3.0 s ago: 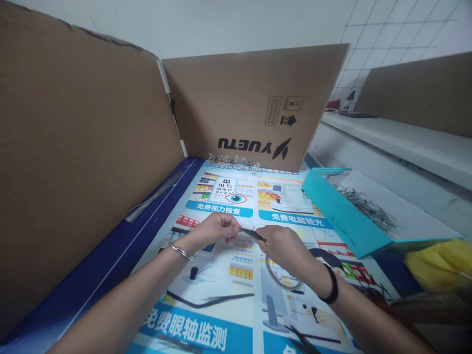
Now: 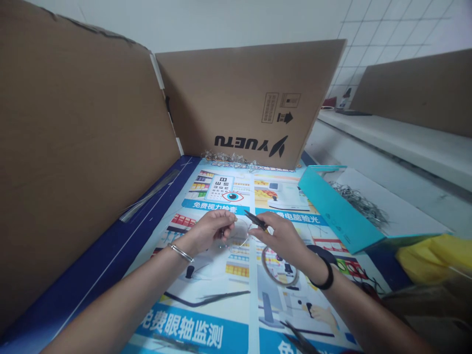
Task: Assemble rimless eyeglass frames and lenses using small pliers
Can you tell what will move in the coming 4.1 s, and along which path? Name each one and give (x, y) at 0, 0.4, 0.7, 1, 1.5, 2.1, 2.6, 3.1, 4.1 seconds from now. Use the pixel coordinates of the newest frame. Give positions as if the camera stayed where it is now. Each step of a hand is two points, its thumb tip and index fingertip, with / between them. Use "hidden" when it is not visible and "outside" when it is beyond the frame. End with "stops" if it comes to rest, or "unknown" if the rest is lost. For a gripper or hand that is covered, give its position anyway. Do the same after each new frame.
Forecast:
rimless eyeglass frame with clear lenses: (237, 233) (238, 232) (239, 231) (239, 232) (244, 233) (243, 236) (246, 233) (245, 237) (241, 229)
left hand: (236, 218)/(233, 224) (238, 220)/(235, 225) (239, 224)/(236, 228) (238, 223)/(236, 227) (243, 232)/(240, 236) (243, 227)/(239, 230) (246, 228)/(242, 224) (247, 232)/(247, 229) (238, 217)/(234, 223)
right hand: (250, 230)/(255, 227) (250, 231)/(255, 228) (251, 228)/(256, 226) (251, 229)/(256, 226) (256, 224)/(251, 219) (255, 229)/(259, 233) (255, 224)/(261, 231) (252, 230)/(256, 235) (248, 234)/(251, 237)

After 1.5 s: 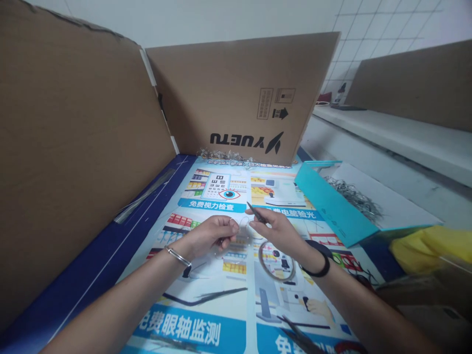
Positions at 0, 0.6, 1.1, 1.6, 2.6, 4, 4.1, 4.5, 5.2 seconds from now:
small dark pliers: (259, 215) (257, 218) (257, 213) (253, 217) (251, 222) (250, 227) (250, 226) (254, 223) (250, 226)
rimless eyeglass frame with clear lenses: (240, 231) (240, 234) (242, 230) (242, 235) (237, 227) (234, 234) (234, 233) (231, 230) (230, 231)
left hand: (239, 229)/(236, 234) (239, 225)/(235, 228) (242, 226)/(238, 222) (243, 230)/(243, 227) (234, 215)/(230, 221) (239, 222)/(232, 222) (239, 221)/(231, 221) (235, 216)/(229, 216) (236, 216)/(229, 216)
right hand: (252, 222)/(247, 216) (251, 226)/(255, 231) (251, 222)/(257, 228) (248, 228)/(252, 233) (245, 231)/(247, 235) (243, 234)/(247, 240) (243, 232)/(247, 240) (252, 229)/(252, 230) (251, 230)/(254, 228)

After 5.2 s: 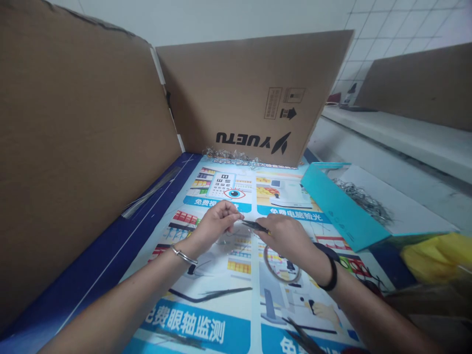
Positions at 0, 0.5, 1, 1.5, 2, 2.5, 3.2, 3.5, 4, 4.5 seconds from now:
left hand: (243, 215)/(236, 215) (241, 214)/(236, 214) (242, 214)/(236, 214) (241, 213)/(236, 213) (237, 212)/(233, 211) (239, 217)/(234, 215) (240, 217)/(235, 216) (240, 216)/(237, 218) (234, 211)/(233, 217) (237, 215)/(237, 220)
right hand: (257, 229)/(260, 228) (256, 229)/(261, 232) (255, 231)/(262, 237) (254, 231)/(259, 236) (254, 231)/(253, 234) (251, 237)/(256, 242) (251, 237)/(258, 245) (252, 237)/(258, 244) (254, 231)/(260, 236) (253, 234)/(260, 238)

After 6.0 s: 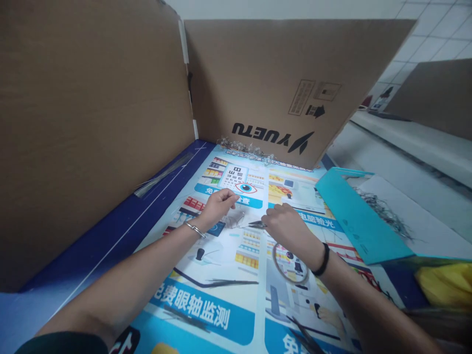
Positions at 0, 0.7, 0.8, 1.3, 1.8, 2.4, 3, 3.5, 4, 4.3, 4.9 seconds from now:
small dark pliers: (259, 224) (262, 222) (264, 219) (268, 216) (265, 219) (271, 220) (272, 219) (270, 215) stops
rimless eyeglass frame with clear lenses: (235, 212) (235, 214) (236, 213) (245, 218) (245, 220) (251, 230) (253, 225) stops
left hand: (239, 196)/(234, 203) (240, 197)/(234, 204) (241, 198)/(235, 205) (250, 208)/(247, 214) (251, 208)/(248, 213) (257, 227)/(253, 231) (257, 220)/(253, 224) (254, 208)/(252, 216) (253, 205)/(249, 213) (254, 209)/(246, 213) (256, 212)/(251, 215)
right hand: (271, 224)/(270, 228) (274, 222)/(274, 228) (275, 220)/(276, 226) (274, 218)/(277, 223) (270, 222)/(273, 227) (271, 225)/(275, 229) (272, 225)/(280, 232) (270, 216)/(272, 219) (268, 217)/(270, 220) (269, 217)/(274, 223) (269, 219)/(274, 225)

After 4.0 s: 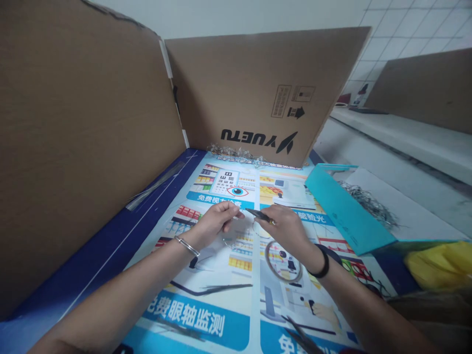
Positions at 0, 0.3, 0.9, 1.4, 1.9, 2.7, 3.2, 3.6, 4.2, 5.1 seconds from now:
small dark pliers: (260, 214) (261, 213) (261, 214) (261, 214) (261, 215) (262, 214) (260, 216) (257, 221) (255, 222) (255, 228)
left hand: (240, 208)/(237, 216) (241, 211)/(234, 216) (243, 214)/(239, 217) (242, 212)/(243, 207) (243, 215)/(240, 219) (244, 223)/(244, 220) (242, 217)/(240, 216) (243, 219)/(240, 216) (242, 222)/(242, 218) (239, 228)/(244, 223)
right hand: (258, 218)/(260, 221) (258, 218)/(264, 223) (258, 219)/(263, 225) (258, 219)/(264, 226) (257, 220)/(264, 227) (259, 220)/(266, 226) (257, 219)/(261, 223) (258, 224)/(261, 226) (262, 225)/(262, 228) (257, 230)/(259, 232)

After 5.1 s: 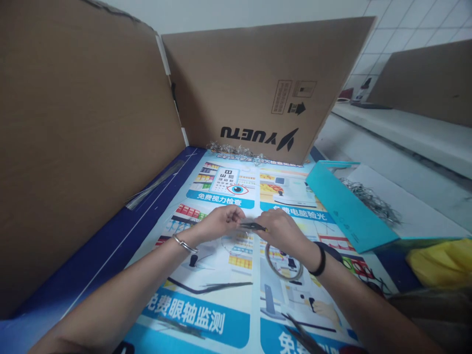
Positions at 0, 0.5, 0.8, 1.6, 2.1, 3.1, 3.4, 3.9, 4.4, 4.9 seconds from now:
left hand: (239, 226)/(244, 222) (237, 227)/(244, 220) (242, 221)/(243, 215) (242, 217)/(239, 221) (241, 216)/(238, 220) (240, 211)/(239, 214) (240, 212)/(240, 214) (242, 213)/(242, 217) stops

